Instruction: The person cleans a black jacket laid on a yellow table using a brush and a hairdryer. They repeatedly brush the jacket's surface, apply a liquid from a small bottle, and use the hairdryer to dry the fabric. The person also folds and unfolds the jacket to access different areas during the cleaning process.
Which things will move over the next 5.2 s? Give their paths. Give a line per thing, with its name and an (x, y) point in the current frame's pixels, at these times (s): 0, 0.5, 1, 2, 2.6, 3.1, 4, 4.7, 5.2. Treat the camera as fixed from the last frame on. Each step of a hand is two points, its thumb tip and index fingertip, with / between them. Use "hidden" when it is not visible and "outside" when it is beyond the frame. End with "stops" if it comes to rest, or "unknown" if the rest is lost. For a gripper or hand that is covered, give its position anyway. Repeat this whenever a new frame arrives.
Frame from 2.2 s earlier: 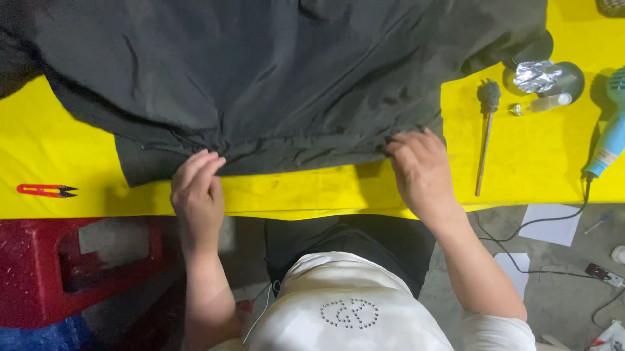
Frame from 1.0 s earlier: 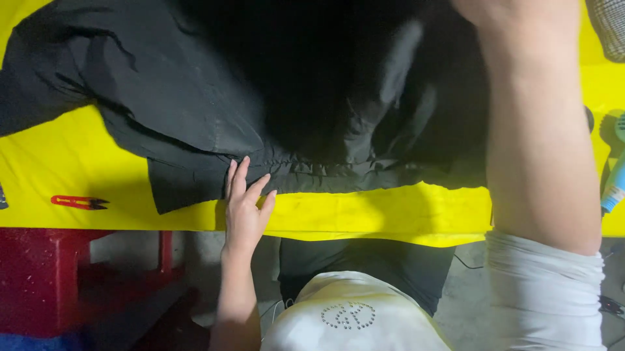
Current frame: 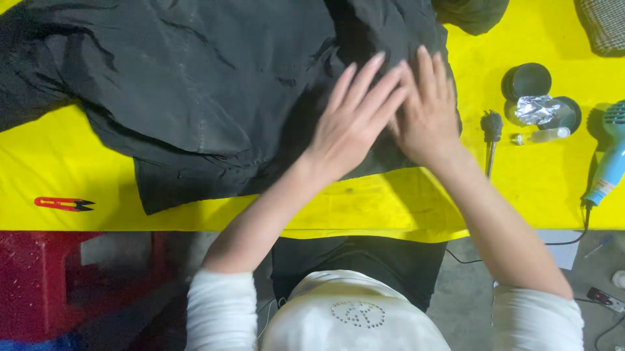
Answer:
stick brush with gray cloth head: (489, 161) (489, 161) (489, 161) (500, 158) (531, 108) (517, 114) (446, 109) (416, 155) (440, 146)
left hand: (390, 107)/(407, 87) (364, 75)/(370, 47) (385, 112)/(399, 87) (361, 154)/(366, 121) (359, 179)/(363, 152) (362, 181)/(367, 169) (371, 177)/(374, 153) stops
right hand: (384, 104)/(403, 63) (374, 159)/(389, 123) (393, 123)/(392, 91) (497, 171)/(497, 175) (517, 135)/(528, 113) (508, 143)/(520, 121) (450, 146)/(445, 117) (435, 179)/(423, 165) (455, 173)/(446, 150)

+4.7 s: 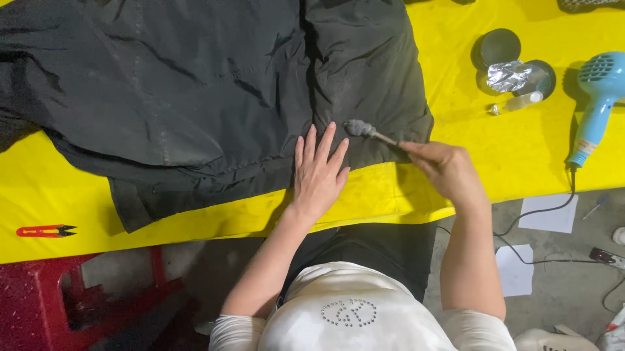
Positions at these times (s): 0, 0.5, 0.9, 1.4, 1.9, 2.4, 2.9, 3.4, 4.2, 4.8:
stick brush with gray cloth head: (389, 140) (411, 128) (417, 117) (423, 114) (401, 99) (368, 116) (359, 138) (392, 132) (426, 149) (439, 150)
left hand: (348, 167)/(349, 142) (348, 167)/(350, 141) (348, 167)/(350, 142) (348, 167)/(349, 142) (348, 168)/(348, 144) (349, 169)/(349, 144) (346, 175)/(347, 152) (346, 175)/(347, 151) (346, 175)/(351, 155) (347, 176)/(352, 154)
right hand: (412, 163)/(398, 149) (432, 154)/(419, 132) (436, 147)/(428, 126) (435, 140)/(428, 124) (423, 137)/(410, 111) (394, 145)/(377, 129) (392, 156)/(374, 148) (415, 157)/(400, 145) (440, 167)/(431, 154) (450, 175)/(446, 159)

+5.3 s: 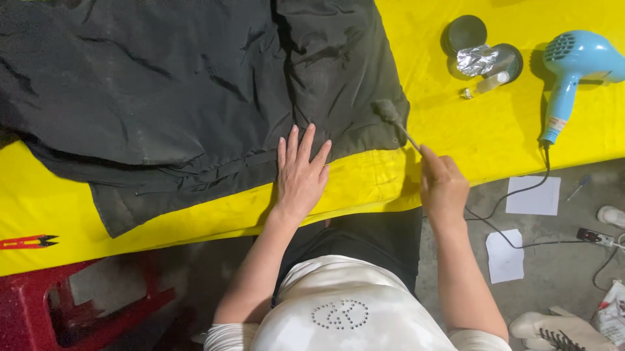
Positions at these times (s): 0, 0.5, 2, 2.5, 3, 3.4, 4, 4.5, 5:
stick brush with gray cloth head: (410, 138) (460, 101) (404, 120) (413, 137) (409, 96) (425, 129) (372, 78) (368, 134) (447, 116)
right hand: (424, 161)/(421, 148) (450, 139)/(453, 119) (420, 142)/(415, 124) (437, 157)/(432, 142) (424, 120)/(421, 102) (446, 157)/(443, 141) (403, 109)/(391, 89) (393, 151)/(383, 141) (435, 151)/(435, 128)

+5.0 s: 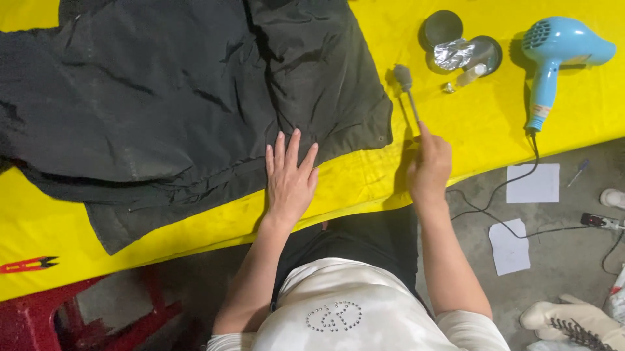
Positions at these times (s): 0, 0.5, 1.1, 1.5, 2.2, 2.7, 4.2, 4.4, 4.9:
small clear spray bottle: (469, 76) (469, 76) (432, 106) (406, 130) (347, 49) (354, 51) (456, 91) (455, 93) (446, 98)
right hand: (422, 146)/(418, 124) (462, 88)/(494, 71) (430, 116)/(443, 69) (416, 137)/(411, 86) (334, 76)/(332, 25) (351, 57)/(342, 43) (442, 88)/(464, 77) (441, 89)/(462, 81) (434, 93)/(449, 88)

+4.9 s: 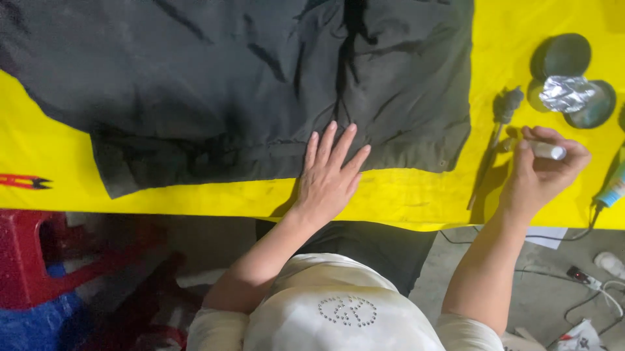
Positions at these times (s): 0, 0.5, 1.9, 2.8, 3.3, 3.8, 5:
light blue hairdryer: (617, 180) (617, 180) (617, 180) outside outside (614, 282) (506, 149)
right hand: (529, 140)/(556, 146) (507, 149)/(579, 121) (483, 178)/(485, 181) outside outside (602, 253)/(619, 252) (471, 185)/(489, 162)

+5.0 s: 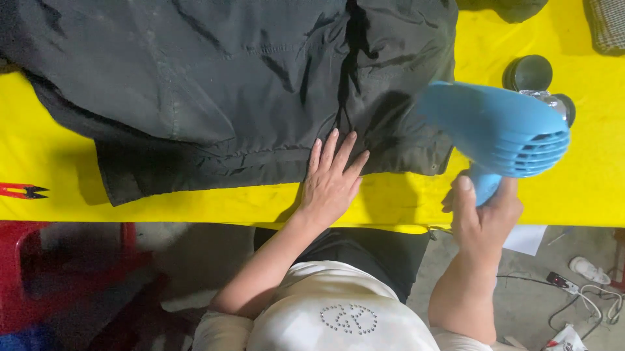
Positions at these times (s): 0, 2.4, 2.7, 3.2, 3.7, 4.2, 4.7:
stick brush with gray cloth head: (476, 149) (476, 149) (476, 149) (476, 149) (478, 150) (490, 171) (414, 184)
light blue hairdryer: (498, 132) hidden hidden (623, 130) outside stops

